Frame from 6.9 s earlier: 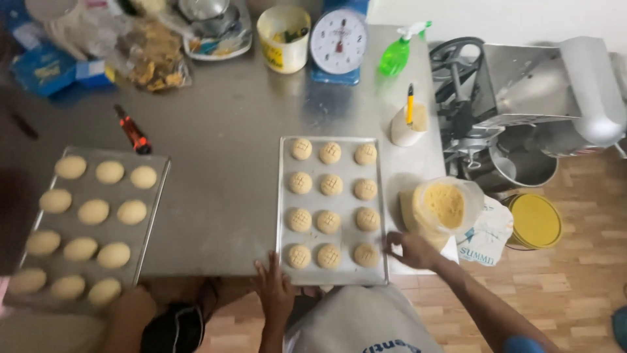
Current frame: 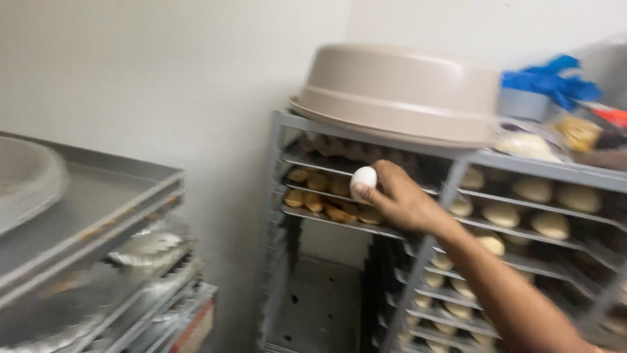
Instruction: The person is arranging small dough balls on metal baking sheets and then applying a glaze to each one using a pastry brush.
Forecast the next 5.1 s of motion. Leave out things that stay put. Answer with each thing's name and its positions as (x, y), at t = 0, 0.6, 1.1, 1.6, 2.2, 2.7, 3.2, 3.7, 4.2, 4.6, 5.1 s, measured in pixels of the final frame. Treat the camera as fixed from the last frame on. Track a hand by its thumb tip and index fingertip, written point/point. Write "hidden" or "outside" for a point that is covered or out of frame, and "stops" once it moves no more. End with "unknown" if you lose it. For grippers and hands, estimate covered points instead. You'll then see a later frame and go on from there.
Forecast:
white egg: (363, 182) outside hidden hidden hidden hidden hidden hidden hidden hidden hidden
right hand: (358, 188)/(369, 181) outside unknown

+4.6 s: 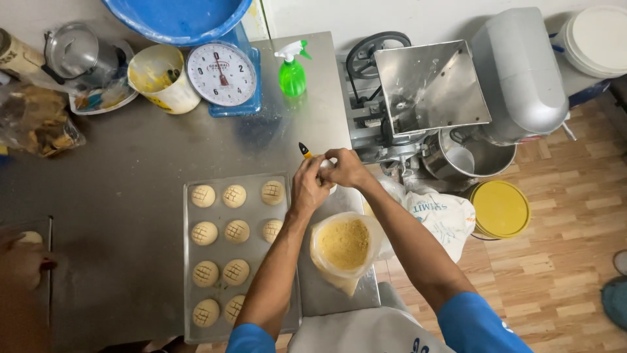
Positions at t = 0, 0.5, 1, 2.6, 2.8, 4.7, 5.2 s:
white egg: (326, 166) (324, 167) (328, 166) outside outside hidden hidden
left hand: (327, 179)/(326, 155) (328, 179)/(326, 157) (313, 179)/(323, 158) outside outside outside outside
right hand: (318, 171)/(321, 159) (320, 173)/(321, 162) (328, 174)/(324, 157) outside outside outside (479, 246)/(473, 246)

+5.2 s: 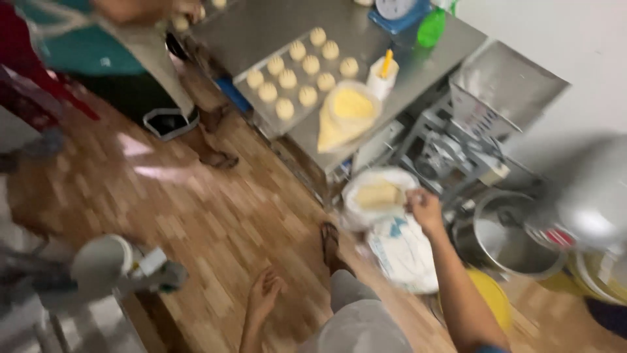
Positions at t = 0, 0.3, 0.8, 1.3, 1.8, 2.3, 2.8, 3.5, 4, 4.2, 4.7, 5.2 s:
small white plastic glaze cup: (382, 78) (382, 78) (380, 60) (278, 43) (269, 22) (271, 20) (269, 40) (257, 44) (257, 24) (260, 16) outside (272, 5)
yellow-handled pastry brush: (386, 65) (386, 65) (382, 46) (277, 26) (270, 12) (273, 14) (276, 41) (263, 36) (257, 12) outside (312, 14) (334, 8)
left hand: (278, 279)/(274, 268) (251, 195)/(244, 186) (311, 56)/(312, 45) (272, 42)/(288, 30) (266, 34)/(276, 10) (270, 39)/(269, 9) (270, 61)/(263, 29) (257, 55)/(247, 34) (255, 35)/(252, 19) (257, 28)/(258, 12) (280, 5)/outside (272, 9)/outside
right hand: (410, 195)/(407, 197) (399, 85)/(405, 92) (386, 68)/(394, 67) (283, 41)/(304, 35) (271, 26)/(274, 27) (281, 23)/(274, 29) (285, 49)/(280, 53) (271, 42)/(264, 50) (271, 20)/(265, 30) (253, 9)/(255, 14) (329, 20)/(324, 26) (340, 16)/(337, 19)

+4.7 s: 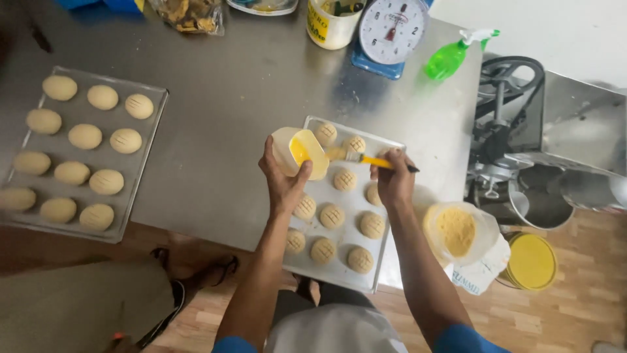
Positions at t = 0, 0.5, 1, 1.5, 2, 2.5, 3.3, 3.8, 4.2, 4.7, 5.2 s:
small white plastic glaze cup: (300, 153) (288, 164) (288, 177) (293, 178) (333, 156) (341, 133) (325, 144) (328, 149) (378, 147) (390, 139) (371, 143)
yellow-handled pastry brush: (372, 161) (361, 117) (335, 131) (361, 120) (366, 168) (394, 141) (367, 146) (393, 140) (404, 164) (422, 157) (416, 154)
left hand: (310, 166)/(267, 141) (301, 176)/(256, 155) (297, 187)/(254, 170) (304, 186)/(259, 169) (345, 168)/(308, 138) (349, 139)/(314, 119) (333, 150)/(292, 131) (336, 159)/(297, 138) (386, 158)/(355, 128) (396, 146)/(365, 121) (378, 153)/(343, 125)
right hand: (389, 151)/(386, 162) (363, 111)/(360, 117) (331, 126)/(328, 128) (359, 120)/(356, 122) (366, 159)/(366, 166) (405, 131)/(399, 142) (364, 142)/(365, 146) (398, 139)/(393, 147) (406, 158)/(402, 167) (439, 147)/(433, 158) (421, 149)/(417, 154)

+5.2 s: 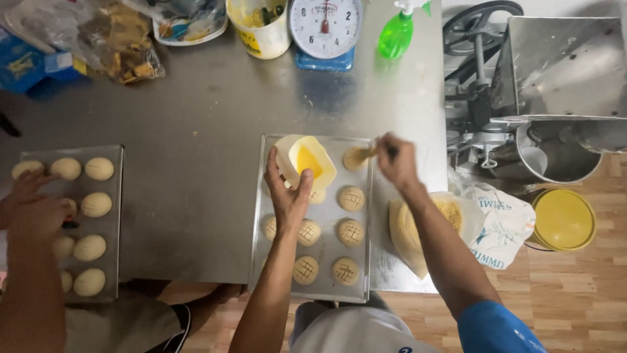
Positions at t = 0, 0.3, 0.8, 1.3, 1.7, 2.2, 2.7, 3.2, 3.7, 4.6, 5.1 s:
small white plastic glaze cup: (305, 163) (287, 173) (298, 191) (326, 187) (323, 189) (294, 207) (296, 218) (325, 232) (329, 228) (271, 248) (268, 249)
yellow-handled pastry brush: (373, 152) (370, 161) (382, 174) (401, 200) (380, 201) (367, 191) (368, 226) (367, 255) (378, 250) (359, 248) (368, 242)
left hand: (312, 172)/(272, 150) (292, 181)/(255, 163) (309, 200)/(269, 177) (332, 195)/(301, 172) (328, 198)/(296, 172) (300, 219)/(266, 192) (302, 229)/(267, 201) (332, 242)/(302, 212) (333, 236)/(302, 209) (271, 257)/(240, 232) (266, 257)/(238, 236)
right hand: (377, 145)/(375, 151) (366, 156)/(367, 164) (389, 162)/(386, 178) (415, 186)/(411, 200) (390, 186)/(387, 200) (364, 188)/(363, 196) (370, 218)/(369, 230) (382, 243)/(380, 254) (395, 242)/(388, 254) (358, 240)/(359, 251) (373, 239)/(370, 245)

